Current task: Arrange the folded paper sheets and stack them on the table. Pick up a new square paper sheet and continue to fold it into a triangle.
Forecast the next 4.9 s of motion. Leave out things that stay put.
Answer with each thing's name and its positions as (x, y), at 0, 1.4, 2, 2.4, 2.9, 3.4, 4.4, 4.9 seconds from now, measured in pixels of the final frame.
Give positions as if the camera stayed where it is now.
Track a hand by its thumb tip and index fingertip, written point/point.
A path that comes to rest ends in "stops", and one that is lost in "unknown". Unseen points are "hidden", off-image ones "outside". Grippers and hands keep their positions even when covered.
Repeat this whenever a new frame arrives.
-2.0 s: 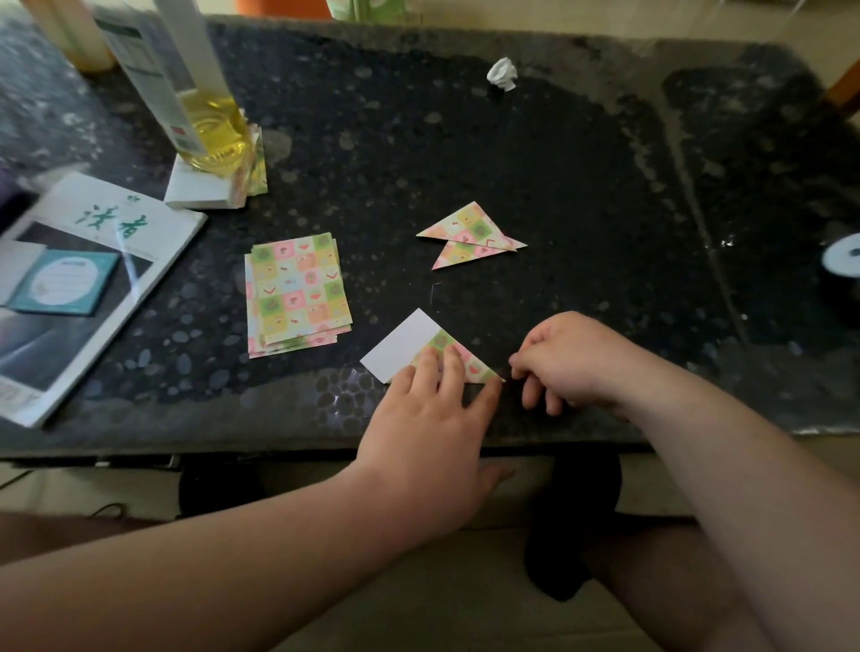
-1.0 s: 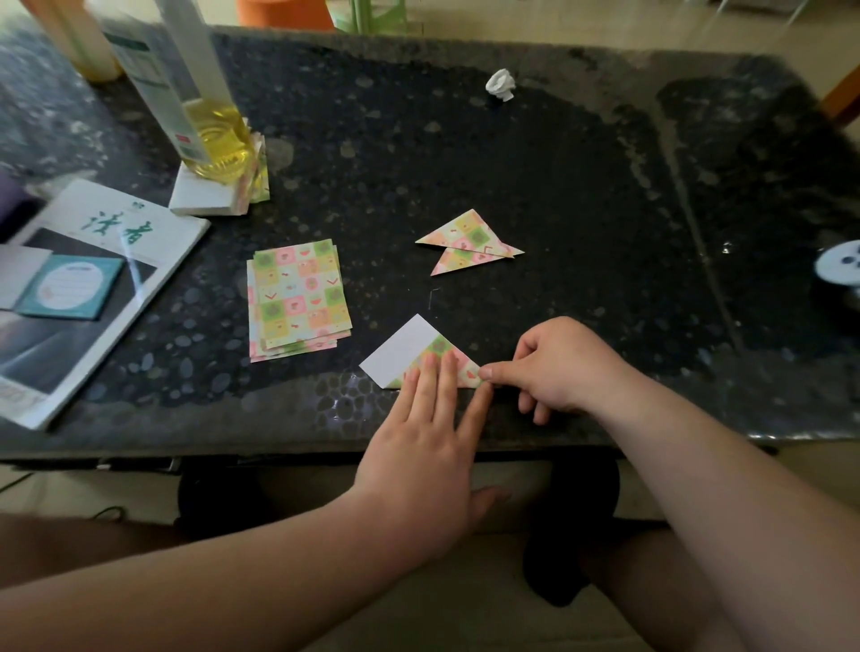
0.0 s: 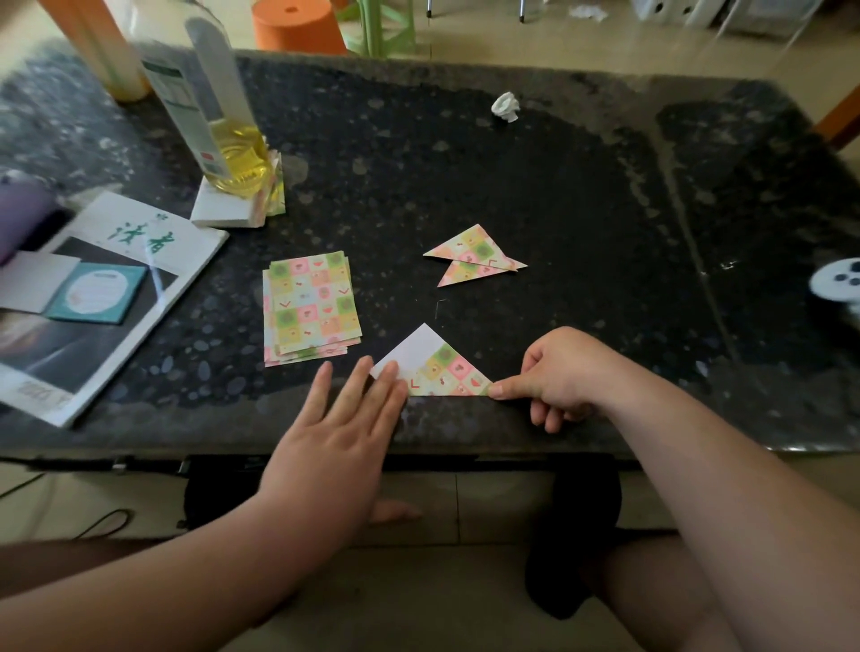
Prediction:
patterned origami paper with white back: (433, 367) (450, 313) (426, 271) (430, 275) (401, 242) (421, 262) (375, 255) (427, 359)
left hand: (428, 501)/(403, 371) (421, 332)/(376, 306) (429, 314)/(439, 325) (434, 314)/(439, 329) (402, 286)/(396, 299) (424, 303)/(417, 318) (435, 299)/(440, 301) (431, 367)/(401, 337)
right hand: (485, 389)/(516, 395) (455, 338)/(457, 342) (440, 319)/(430, 324) (434, 324)/(420, 332) (458, 330)/(457, 341) (432, 332)/(426, 342) (457, 307)/(459, 303) (489, 367)/(487, 361)

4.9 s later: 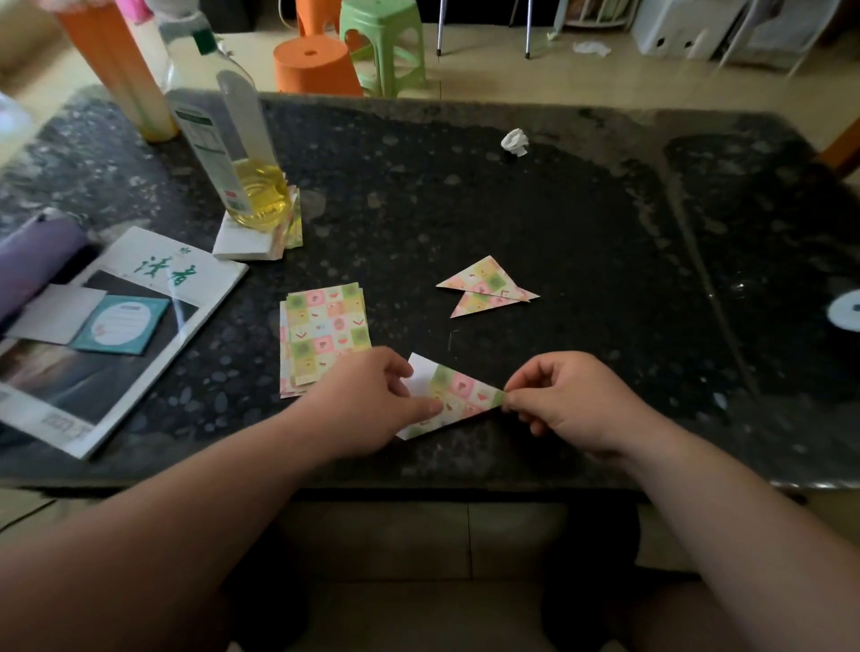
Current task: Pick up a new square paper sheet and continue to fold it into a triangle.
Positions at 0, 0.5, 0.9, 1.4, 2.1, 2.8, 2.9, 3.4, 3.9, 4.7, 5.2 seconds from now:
patterned origami paper with white back: (441, 391) (464, 402) (464, 405) (460, 406) (457, 406) (458, 406) (459, 406) (444, 392) (445, 403) (447, 399) (445, 411)
left hand: (445, 400)/(415, 369) (462, 426)/(464, 427) (457, 402)/(447, 419) (451, 402)/(434, 419) (442, 393)/(424, 411) (445, 394)/(431, 410) (449, 391)/(441, 386) (501, 452)/(493, 390) (539, 515)/(512, 402) (532, 516)/(504, 404) (441, 475)/(429, 411)
right hand: (503, 399)/(501, 394) (513, 422)/(505, 410) (510, 423)/(508, 427) (496, 400)/(513, 420) (491, 402)/(512, 418) (492, 405)/(515, 420) (492, 406)/(515, 420) (494, 403)/(516, 420) (522, 420)/(554, 437) (504, 418)/(523, 427) (503, 427)/(525, 435)

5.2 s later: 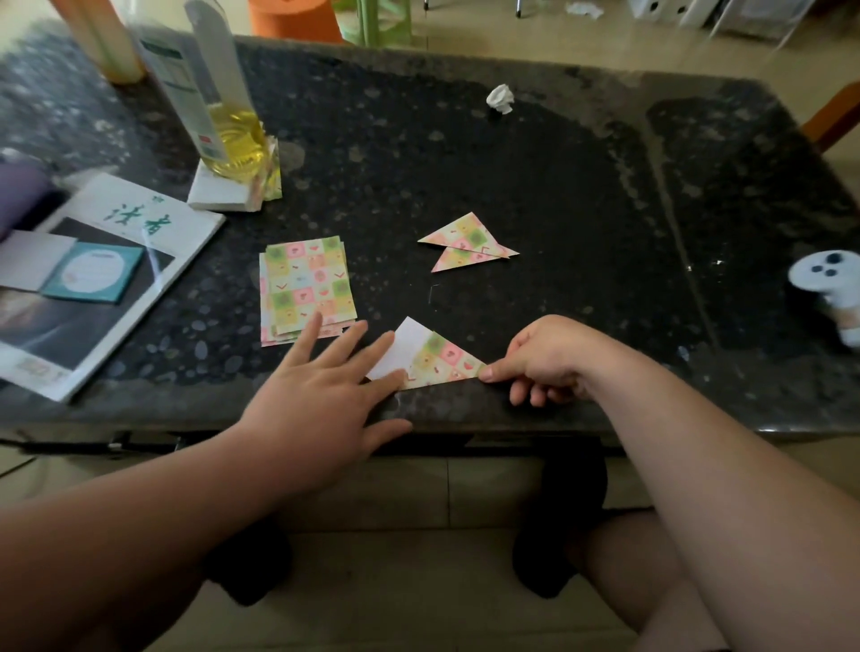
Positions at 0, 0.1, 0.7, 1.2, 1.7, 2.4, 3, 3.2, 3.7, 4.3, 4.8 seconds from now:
patterned origami paper with white back: (423, 358) (422, 358) (421, 356) (420, 357) (417, 356) (420, 353) (423, 351) (426, 352) (401, 299) (448, 343) (459, 346)
left hand: (417, 412)/(408, 359) (392, 411)/(390, 361) (518, 490)/(482, 377) (460, 495)/(424, 373) (446, 471)/(428, 385) (414, 322)/(398, 291) (424, 347)/(419, 326) (424, 348)/(416, 324) (397, 316)/(370, 305) (433, 386)/(440, 372) (445, 387)/(453, 387)
right hand: (479, 374)/(500, 382) (479, 374)/(498, 382) (478, 375)/(499, 384) (479, 374)/(498, 383) (426, 366)/(455, 321) (429, 351)/(422, 351) (449, 322)/(447, 320) (450, 323)/(447, 311) (429, 345)/(417, 308) (479, 357)/(467, 354) (471, 383)/(466, 384)

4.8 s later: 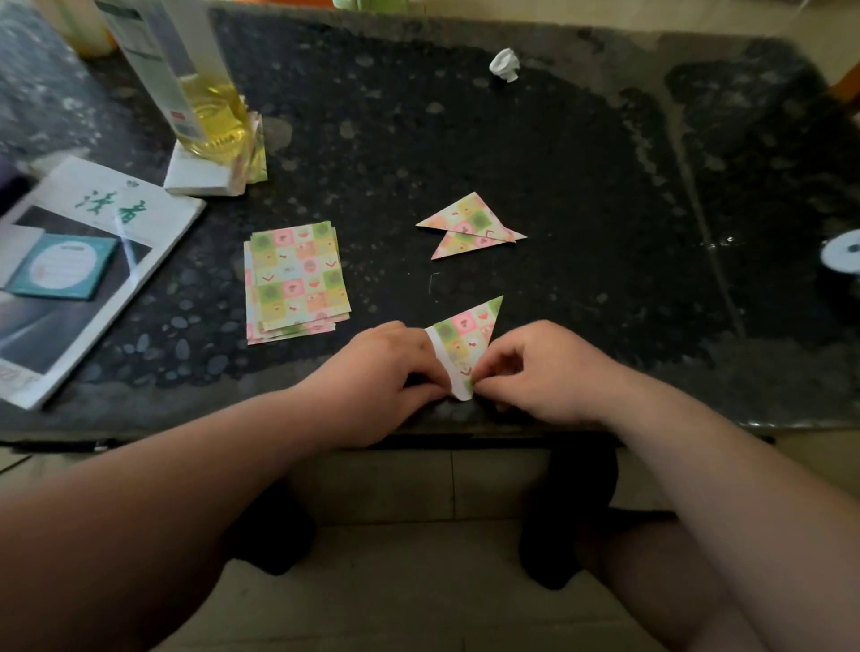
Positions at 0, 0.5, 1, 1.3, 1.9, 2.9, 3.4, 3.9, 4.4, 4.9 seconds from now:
left hand: (448, 388)/(457, 387) (455, 371)/(458, 367) (453, 372)/(440, 339) (453, 373)/(440, 339) (455, 373)/(442, 335) (454, 369)/(441, 331) (453, 371)/(441, 332) (491, 485)/(480, 414) (474, 485)/(479, 385) (493, 522)/(492, 387)

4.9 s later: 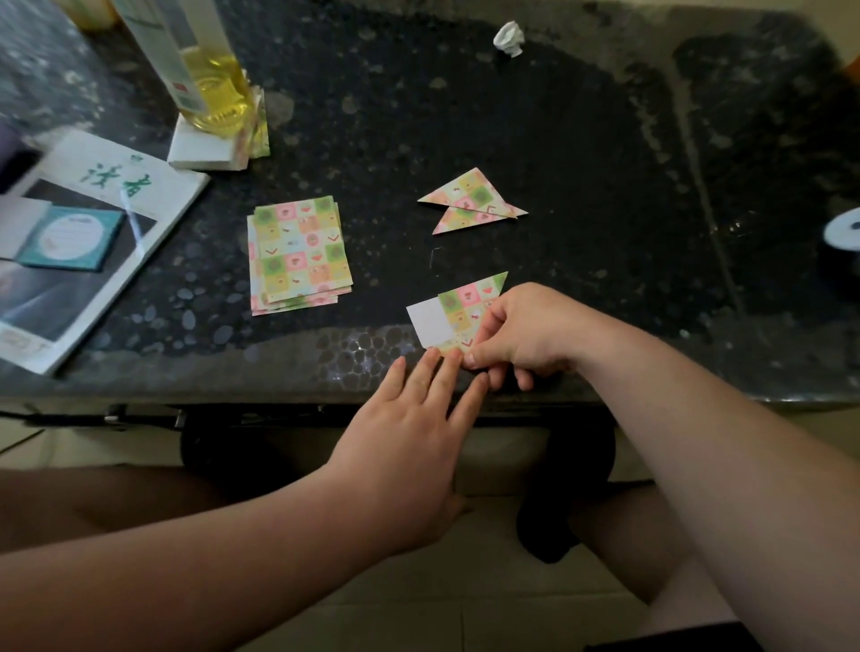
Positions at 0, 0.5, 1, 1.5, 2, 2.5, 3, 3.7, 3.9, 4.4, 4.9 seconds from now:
patterned origami paper with white back: (457, 315) (456, 315) (456, 317) (455, 318) (454, 312) (431, 313) (424, 349) (422, 340) (421, 339) stops
left hand: (490, 485)/(491, 355) (470, 455)/(460, 336) (450, 448)/(456, 339) (439, 425)/(425, 337) (430, 315)/(417, 279) (422, 333)/(399, 306) (419, 392)/(429, 373) (411, 360)/(412, 362) (409, 348)/(405, 357) (452, 471)/(450, 374) (465, 462)/(446, 363)
right hand: (466, 358)/(478, 356) (471, 361)/(480, 352) (477, 360)/(481, 354) (475, 359)/(480, 355) (447, 373)/(442, 334) (476, 323)/(475, 338) (464, 375)/(452, 362) (462, 369)/(458, 365) (461, 353)/(469, 362) stops

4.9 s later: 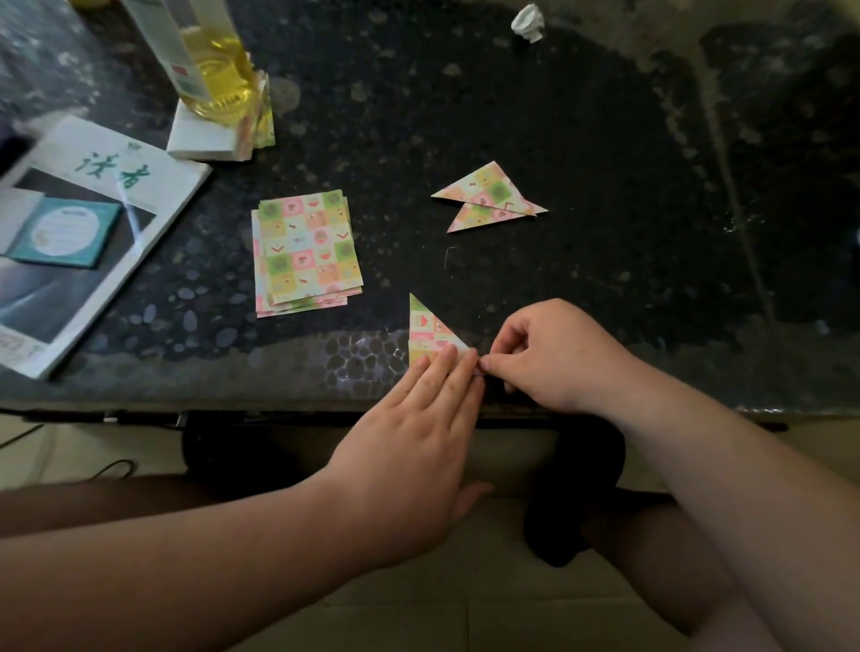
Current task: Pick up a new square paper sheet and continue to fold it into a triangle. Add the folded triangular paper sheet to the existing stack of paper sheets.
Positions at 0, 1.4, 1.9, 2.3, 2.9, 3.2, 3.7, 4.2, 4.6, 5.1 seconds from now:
patterned origami paper with white back: (433, 340) (429, 336) (429, 335) (430, 333) (441, 348) (444, 357) (450, 405) (458, 276) (475, 291) (473, 262)
left hand: (481, 477)/(462, 371) (488, 483)/(482, 359) (470, 487)/(494, 355) (456, 476)/(488, 343) (413, 416)/(426, 356) (451, 388)/(427, 330) (409, 371)/(432, 370) (418, 308)/(432, 319) (453, 343)/(425, 319) (454, 270)/(432, 198)
right hand: (475, 354)/(491, 367) (481, 357)/(489, 367) (487, 360)/(491, 365) (487, 365)/(499, 372) (502, 372)/(513, 373) (515, 375)/(500, 368) (482, 353)/(453, 326) (484, 283)/(472, 284) (508, 272)/(506, 240) (497, 293)/(479, 231)

